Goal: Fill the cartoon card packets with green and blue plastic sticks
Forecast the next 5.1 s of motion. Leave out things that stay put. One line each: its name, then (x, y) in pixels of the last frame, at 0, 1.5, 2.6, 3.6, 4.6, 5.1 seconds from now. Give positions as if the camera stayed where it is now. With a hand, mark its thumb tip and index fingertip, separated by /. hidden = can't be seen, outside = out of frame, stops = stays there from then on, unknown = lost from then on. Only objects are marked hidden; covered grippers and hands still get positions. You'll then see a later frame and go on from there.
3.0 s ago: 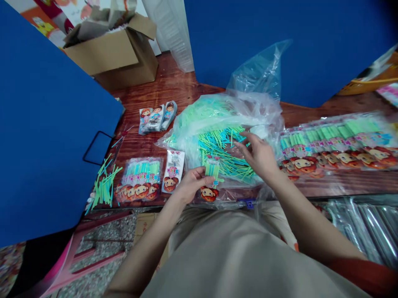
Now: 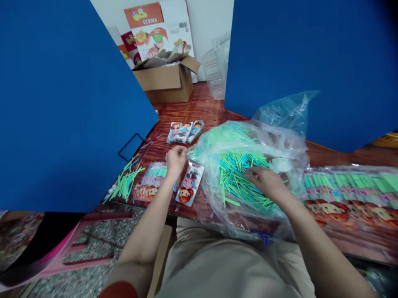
cartoon card packet: (190, 184) (189, 172) (222, 195) (223, 198) (225, 201) (231, 204)
left hand: (186, 151)/(187, 151) (185, 158)/(186, 160) (225, 178)/(221, 183) (227, 178)/(223, 185) (229, 180)/(226, 190) (233, 183)/(230, 187)
right hand: (247, 175)/(246, 173) (263, 191)/(255, 183) (248, 188)/(247, 189) (255, 174)/(264, 160) (253, 169)/(255, 172) (260, 165)/(259, 168)

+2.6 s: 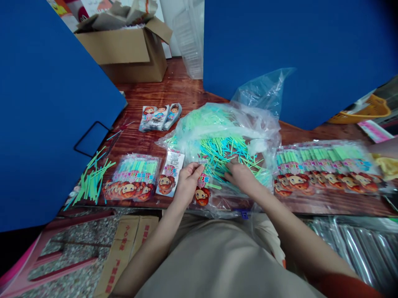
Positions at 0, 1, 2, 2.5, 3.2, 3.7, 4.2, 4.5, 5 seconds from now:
cartoon card packet: (203, 183) (204, 186) (205, 189) (212, 190) (213, 189) (215, 187) (218, 184) stops
bunch of green and blue sticks: hidden (240, 151) (237, 154) (241, 154) (244, 149) (231, 155) (223, 170) stops
left hand: (205, 165)/(202, 171) (206, 165)/(204, 172) (209, 167)/(206, 178) (213, 170)/(210, 174) (218, 173)/(217, 176) (219, 170)/(218, 172) (220, 167)/(219, 168) stops
right hand: (228, 172)/(227, 173) (234, 158)/(242, 143) (232, 153)/(234, 156) (238, 149)/(238, 151) (250, 136)/(244, 143) (231, 151)/(221, 158) (228, 154)/(222, 156) (228, 159)/(222, 161) (228, 162)/(226, 165)

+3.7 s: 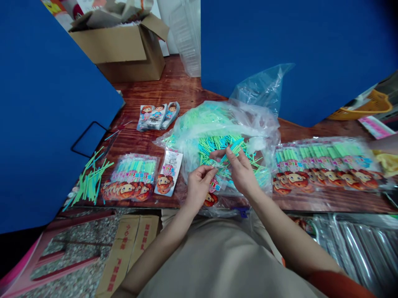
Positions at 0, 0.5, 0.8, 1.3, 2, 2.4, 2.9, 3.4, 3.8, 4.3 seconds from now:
cartoon card packet: (213, 186) (216, 184) (215, 184) (216, 181) (218, 183) (218, 184) (218, 184) (219, 186) (219, 180) (217, 181)
bunch of green and blue sticks: (229, 154) (220, 170) (218, 172) (220, 171) (221, 172) (223, 174) (223, 173) (224, 176) (220, 169) (217, 169)
left hand: (217, 170)/(216, 171) (218, 166)/(217, 167) (217, 165)/(216, 167) (218, 164)/(217, 167) (226, 178)/(219, 175) (229, 180)/(220, 176) (228, 180)/(219, 176) (230, 182)/(221, 179) (226, 177)/(218, 171) (225, 176)/(220, 176)
right hand: (229, 150)/(218, 157) (225, 153)/(219, 156) (225, 159)/(220, 161) (225, 162)/(224, 164) (226, 161)/(224, 163) (226, 169)/(231, 172) (228, 165)/(231, 171) (227, 166)/(229, 169) (224, 172)/(223, 153) (221, 173)/(223, 150)

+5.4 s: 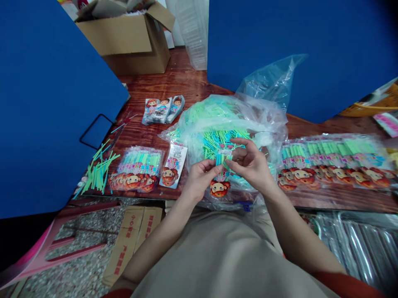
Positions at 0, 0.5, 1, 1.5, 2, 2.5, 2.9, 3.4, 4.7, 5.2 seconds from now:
cartoon card packet: (221, 174) (222, 174) (221, 174) (221, 172) (159, 163) (124, 170) (129, 169) stops
cartoon card packet: (173, 166) (173, 166) (173, 166) (173, 166) (173, 166) (173, 166) (173, 166) (169, 166) (211, 192) (213, 189)
bunch of green and blue sticks: (222, 161) (222, 162) (223, 162) (224, 161) (159, 153) hidden hidden hidden hidden hidden
left hand: (226, 166)/(222, 165) (226, 167)/(222, 166) (225, 165)/(224, 167) (223, 165)/(222, 167) (154, 155)/(155, 160) (130, 161)/(120, 156) (172, 156)/(166, 158) (166, 153)/(165, 157) (210, 175)/(212, 180) (214, 176)/(212, 181)
right hand: (226, 163)/(231, 142) (224, 163)/(230, 142) (223, 161)/(230, 141) (222, 163)/(228, 145) (251, 150)/(253, 147) (231, 157)/(230, 156) (229, 159)/(226, 157) (227, 158)/(225, 157) (216, 169)/(218, 174) (217, 169)/(223, 177)

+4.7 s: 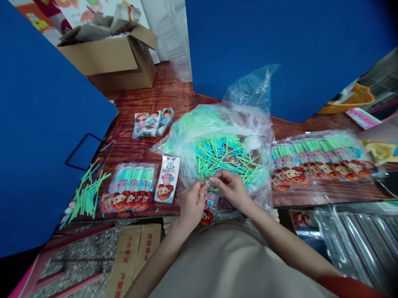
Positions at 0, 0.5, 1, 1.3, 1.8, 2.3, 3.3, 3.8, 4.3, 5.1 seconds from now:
cartoon card packet: (208, 204) (209, 201) (203, 205) (199, 200) (200, 200) (199, 200) (200, 199) (198, 200) (200, 200) (212, 194)
left hand: (206, 186)/(208, 190) (209, 187)/(208, 192) (205, 185)/(206, 188) (201, 181)/(201, 184) (200, 180)/(200, 182) (199, 180)/(199, 182) (201, 181)/(201, 183) (199, 180)/(199, 183) (201, 181)/(201, 183) (213, 180)/(214, 182)
right hand: (210, 179)/(213, 184) (211, 180)/(218, 186) (238, 162)/(229, 164) (245, 158)/(246, 158) (240, 169)/(240, 168) (231, 157)/(230, 156) (231, 160)/(227, 155) (232, 153)/(234, 153) (229, 155)/(229, 147) (235, 146)/(232, 153)

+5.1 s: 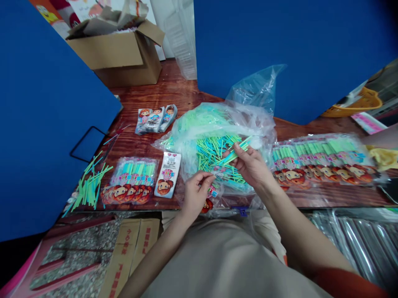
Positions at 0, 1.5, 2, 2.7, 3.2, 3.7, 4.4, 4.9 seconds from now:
cartoon card packet: (211, 190) (211, 193) (211, 192) (214, 174) (213, 162) (215, 159) (218, 163) (217, 166)
bunch of green and blue sticks: (235, 152) (233, 158) (233, 157) (222, 151) (221, 140) (219, 149) (222, 151) (222, 155)
left hand: (213, 177)/(214, 179) (214, 178)/(215, 180) (215, 177)/(215, 179) (219, 158)/(216, 157) (219, 147)/(215, 147) (221, 144)/(216, 145) (231, 165)/(222, 164) (229, 167)/(220, 170)
right hand: (236, 144)/(233, 151) (228, 155)/(228, 159) (229, 152)/(230, 155) (227, 140)/(215, 147) (230, 134)/(222, 128) (226, 138)/(222, 141) (227, 142)/(229, 142) (222, 152)/(225, 150)

